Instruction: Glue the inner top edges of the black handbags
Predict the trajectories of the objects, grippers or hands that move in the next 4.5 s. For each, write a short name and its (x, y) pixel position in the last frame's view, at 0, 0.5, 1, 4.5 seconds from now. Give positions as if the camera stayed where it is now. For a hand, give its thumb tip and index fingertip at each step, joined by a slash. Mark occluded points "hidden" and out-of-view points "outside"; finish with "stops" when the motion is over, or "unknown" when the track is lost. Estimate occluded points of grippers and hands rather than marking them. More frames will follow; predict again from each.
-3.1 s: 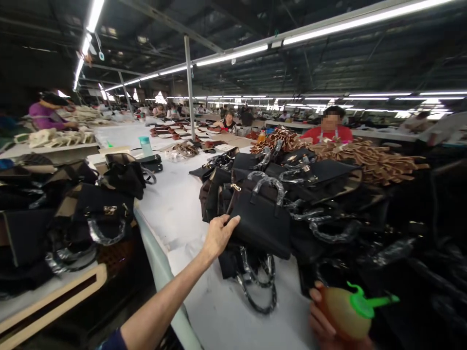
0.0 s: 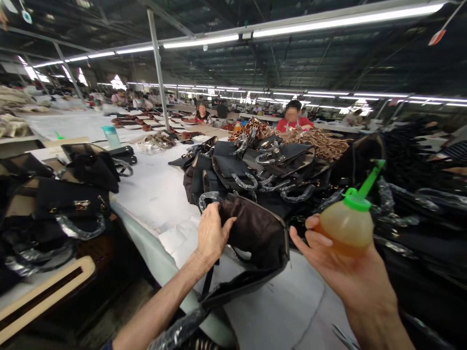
glue bottle with green nozzle: (347, 226) (344, 223) (336, 223) (319, 228)
left hand: (230, 218)/(222, 208) (246, 227)/(255, 218) (280, 261)/(284, 257) (244, 238)/(226, 220)
right hand: (356, 227)/(330, 218) (352, 215)/(324, 213) (364, 213)/(323, 208) (345, 212)/(313, 209)

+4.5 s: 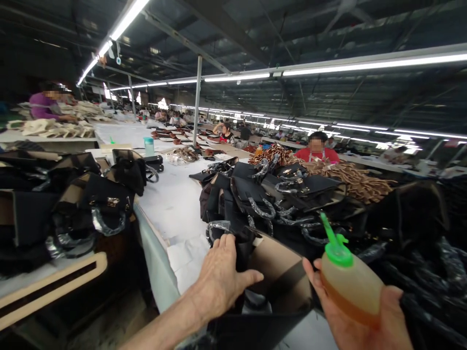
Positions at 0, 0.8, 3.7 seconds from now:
black handbag with plastic-wrapped handles: (266, 297) (264, 285) outside
glue bottle with green nozzle: (352, 287) (336, 275) hidden
left hand: (256, 274)/(238, 247) (243, 245)/(237, 238) (208, 280)/(211, 277)
right hand: (389, 274)/(344, 259) (357, 266)/(324, 249) unknown

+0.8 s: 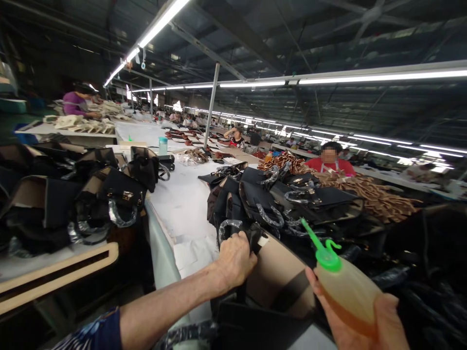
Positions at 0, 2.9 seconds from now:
black handbag with plastic-wrapped handles: (269, 297) outside
left hand: (249, 252)/(243, 244) (214, 282)/(216, 280)

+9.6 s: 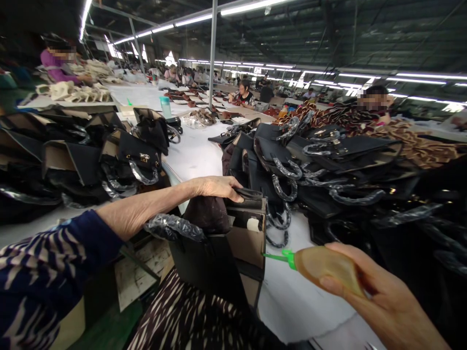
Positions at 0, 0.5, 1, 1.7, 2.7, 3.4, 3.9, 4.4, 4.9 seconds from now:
black handbag with plastic-wrapped handles: (219, 253) (220, 252) (219, 253) (229, 232) (227, 243) (235, 253) (236, 260) stops
glue bottle with green nozzle: (325, 268) (322, 282) (329, 268) (321, 275) (326, 280) (321, 261) (320, 275) (318, 261) (317, 272)
left hand: (242, 204)/(242, 205) (242, 204)/(242, 204) (241, 205)/(241, 206) (243, 199)/(242, 205) (228, 213)/(240, 206) (226, 234)/(251, 219) (223, 250)/(249, 234) (219, 251)/(244, 236) (222, 250)/(242, 239)
right hand: (326, 276)/(323, 255) (322, 287)/(319, 264) (325, 274)/(329, 255) (319, 274)/(324, 261) (327, 278)/(332, 266) (321, 262)/(330, 252) (321, 274)/(327, 265) (316, 260)/(325, 252) (315, 269)/(320, 266)

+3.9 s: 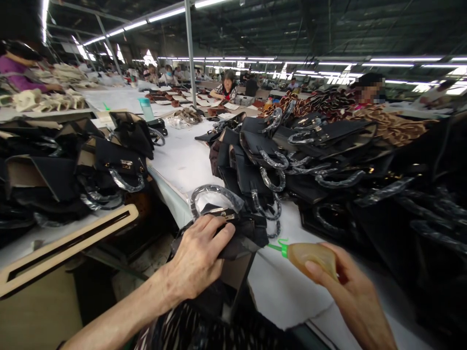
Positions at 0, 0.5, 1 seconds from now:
glue bottle with green nozzle: (310, 260) (307, 246) (307, 257)
left hand: (211, 250)/(236, 230) (208, 251)/(232, 232) (211, 250)/(229, 236)
right hand: (310, 259)/(317, 248) (305, 246)/(314, 237) (304, 255)/(310, 251)

